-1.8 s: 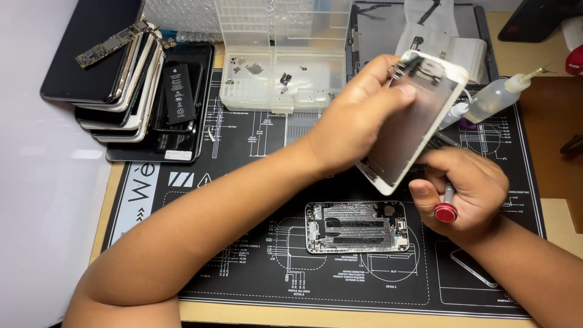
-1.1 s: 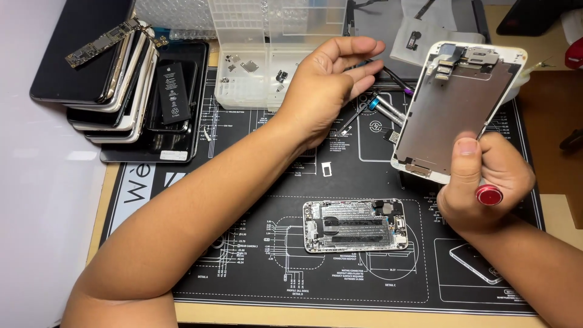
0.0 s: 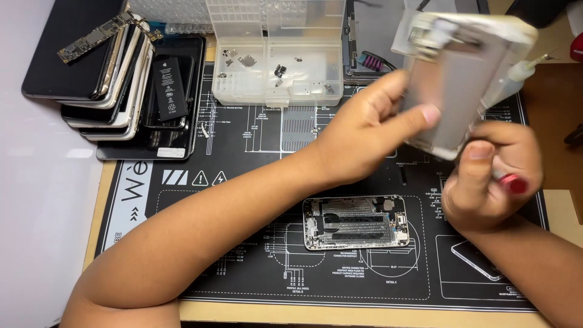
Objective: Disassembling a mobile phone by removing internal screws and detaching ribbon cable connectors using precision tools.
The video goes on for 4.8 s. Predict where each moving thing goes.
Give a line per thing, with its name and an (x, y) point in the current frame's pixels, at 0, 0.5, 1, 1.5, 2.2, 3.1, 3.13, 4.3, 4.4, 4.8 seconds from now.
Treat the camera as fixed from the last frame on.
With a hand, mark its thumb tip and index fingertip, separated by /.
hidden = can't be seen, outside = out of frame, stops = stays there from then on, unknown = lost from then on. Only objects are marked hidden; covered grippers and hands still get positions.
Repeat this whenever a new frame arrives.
white-framed phone screen assembly: (460, 84) (368, 34) (372, 51) (396, 71) (396, 76) (393, 73) (393, 74) (391, 72) (390, 72) (381, 70)
silver precision screwdriver with red cap: (499, 174) (500, 153) (495, 145) (479, 150) (476, 155) (455, 158) (458, 157) (477, 141) (477, 140) (489, 142)
left hand: (432, 114)/(443, 95) (395, 81)/(369, 44) (384, 93)/(370, 55) (399, 117)/(397, 84) (401, 122)/(396, 78) (392, 119)/(387, 66) (392, 119)/(388, 66) (394, 118)/(384, 70) (394, 117)/(383, 67) (387, 110)/(380, 76)
right hand: (478, 147)/(471, 135) (528, 138)/(490, 134) (457, 133)/(545, 147) (450, 139)/(539, 170) (448, 140)/(537, 159) (437, 158)/(502, 172) (435, 155)/(506, 168) (449, 132)/(556, 141) (455, 129)/(553, 138) (464, 133)/(561, 140)

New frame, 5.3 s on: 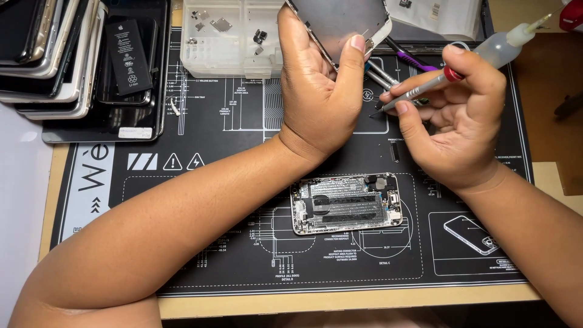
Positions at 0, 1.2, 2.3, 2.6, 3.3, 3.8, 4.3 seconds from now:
white-framed phone screen assembly: (339, 14) (338, 15) (393, 35) (400, 37) (399, 39) (396, 38) (396, 35)
silver precision screwdriver with red cap: (419, 91) (410, 134) (519, 126) (510, 116) (491, 114) (484, 112) (487, 107)
left hand: (358, 37)/(328, 8) (355, 38)/(321, 3) (396, 72)/(393, 33) (397, 77)/(398, 43) (396, 78)/(394, 41) (392, 77)/(391, 38) (393, 75)/(392, 46)
right hand: (402, 106)/(446, 60) (390, 131)/(380, 119) (454, 107)/(448, 105) (463, 102)/outside (440, 99)/outside (442, 103)/outside (445, 119)/(582, 98)

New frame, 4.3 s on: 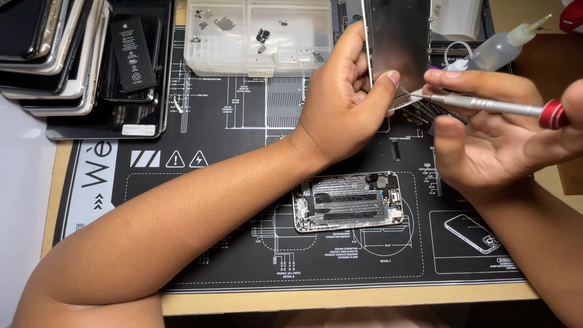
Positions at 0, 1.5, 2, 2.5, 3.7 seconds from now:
white-framed phone screen assembly: (398, 34) (360, 17) (350, 18) (349, 18) (391, 35)
silver precision screwdriver with red cap: (487, 105) (492, 99) (416, 96) (405, 133) (508, 129)
left hand: (395, 73)/(394, 45) (364, 39)/(347, 22) (353, 36)/(333, 36) (351, 35)/(332, 36) (396, 65)/(388, 24)
right hand: (446, 117)/(582, 95) (454, 91)/(576, 69) (396, 101)/(403, 82) (376, 123)/(369, 120) (468, 96)/(484, 96)

